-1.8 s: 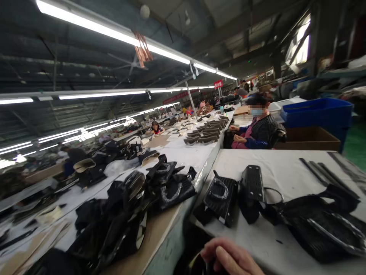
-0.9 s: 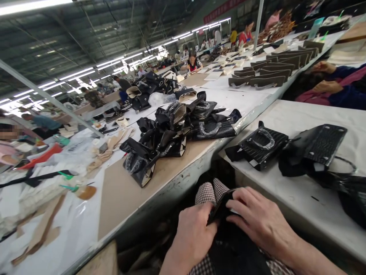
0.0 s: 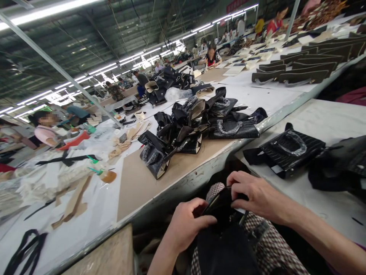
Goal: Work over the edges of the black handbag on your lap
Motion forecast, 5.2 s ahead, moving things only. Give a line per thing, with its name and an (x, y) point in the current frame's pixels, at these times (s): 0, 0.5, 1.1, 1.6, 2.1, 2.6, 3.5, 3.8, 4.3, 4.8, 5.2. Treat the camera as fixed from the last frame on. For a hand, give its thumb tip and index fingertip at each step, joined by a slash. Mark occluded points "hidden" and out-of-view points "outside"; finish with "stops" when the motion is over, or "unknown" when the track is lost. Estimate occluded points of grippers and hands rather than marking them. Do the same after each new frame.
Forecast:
black handbag: (223, 225) (224, 224) (224, 221) (230, 229) (230, 240) (219, 248) (223, 233) (241, 235) (237, 240) (240, 242) (234, 247)
left hand: (217, 220)/(211, 217) (209, 224)/(209, 214) (203, 217)/(208, 212) (204, 232)/(217, 233) (214, 255)/(220, 269) (207, 243)/(202, 231) (205, 216)/(209, 213) (220, 216)/(226, 215) (220, 229)/(221, 217) (214, 228)/(218, 223) (213, 224)/(217, 221)
right hand: (233, 202)/(237, 203) (232, 190)/(233, 194) (232, 187)/(233, 192) (236, 189)/(238, 192) (232, 194)/(235, 198) (223, 202)/(224, 208) (234, 192)/(237, 198) (260, 209)/(266, 215) (258, 216)/(257, 221) (252, 222)/(244, 213) (233, 220)/(229, 221)

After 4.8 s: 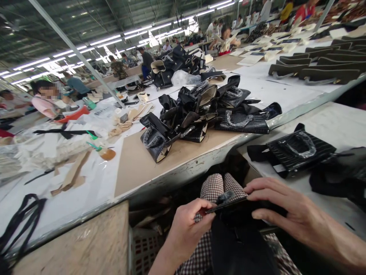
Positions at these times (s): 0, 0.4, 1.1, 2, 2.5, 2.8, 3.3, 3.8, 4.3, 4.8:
black handbag: (239, 231) (232, 234) (236, 239) (237, 233) (239, 216) (238, 215) (235, 222) (237, 227) (237, 221) (239, 214)
left hand: (212, 215)/(217, 211) (213, 211)/(216, 209) (217, 221)/(226, 228) (220, 212)/(226, 219) (215, 206)/(219, 213) (214, 204)/(218, 213) (214, 207)/(216, 216) (215, 208)/(218, 217) (219, 204)/(203, 204) (217, 199)/(200, 203)
right hand: (254, 214)/(247, 205) (234, 209)/(230, 210) (235, 211)/(233, 217) (240, 207)/(237, 213) (257, 197)/(259, 203) (253, 192)/(257, 200) (253, 196)/(255, 201) (254, 199)/(256, 201) (255, 195)/(257, 202) (258, 191)/(271, 195)

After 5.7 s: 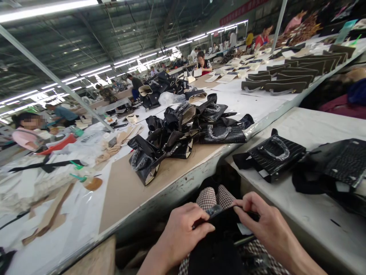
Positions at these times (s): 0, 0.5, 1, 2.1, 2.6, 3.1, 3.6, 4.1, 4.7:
black handbag: (222, 238) (226, 239) (225, 239) (212, 205) (209, 215) (206, 227) (204, 230) (210, 232) (208, 231)
left hand: (212, 226)/(212, 227) (224, 216)/(216, 223) (228, 212)/(223, 217) unknown
right hand: (236, 207)/(249, 214) (236, 207)/(248, 214) (237, 206)/(249, 212) (198, 210)/(206, 207) unknown

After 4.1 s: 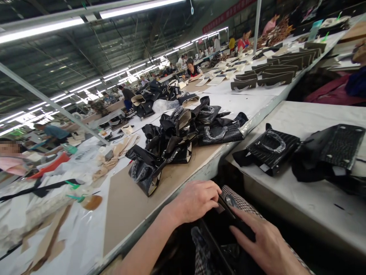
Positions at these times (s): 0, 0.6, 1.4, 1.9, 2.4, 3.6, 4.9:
black handbag: (222, 235) (219, 234) (217, 226) (216, 230) (218, 235) (220, 242) (233, 246)
left hand: (219, 205)/(217, 209) (216, 198)/(216, 200) (210, 199)/(210, 203) (209, 207)/(213, 210) (204, 208)/(208, 215) (210, 214)/(205, 203) (216, 226)/(216, 223)
right hand: (234, 226)/(226, 208) (231, 214)/(226, 205) (226, 204)/(220, 207) (221, 205)/(217, 211) (223, 210)/(214, 202) (217, 215)/(218, 220) (236, 211)/(235, 217)

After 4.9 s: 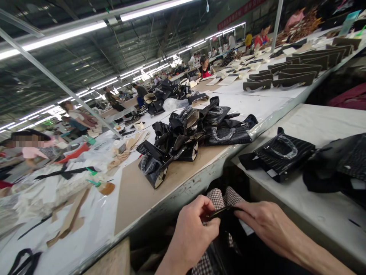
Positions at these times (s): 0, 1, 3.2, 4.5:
black handbag: (230, 241) (238, 241) (222, 228) (223, 251)
left hand: (215, 220)/(215, 218) (219, 215)/(224, 221) (212, 211)/(213, 217) (197, 234)/(197, 222)
right hand: (236, 210)/(234, 216) (251, 223)/(246, 229) (225, 208)/(224, 217) (243, 203)/(243, 201)

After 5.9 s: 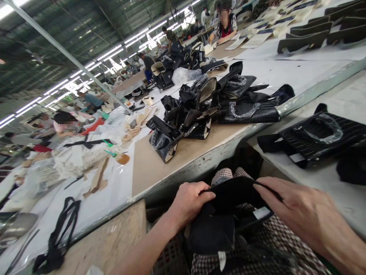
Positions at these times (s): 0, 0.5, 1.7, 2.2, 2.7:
black handbag: (230, 214) (234, 227) hidden hidden (240, 195)
left hand: (215, 194)/(214, 198) (211, 201)/(216, 200) unknown
right hand: (261, 186)/(255, 186) (271, 200)/(257, 194) unknown

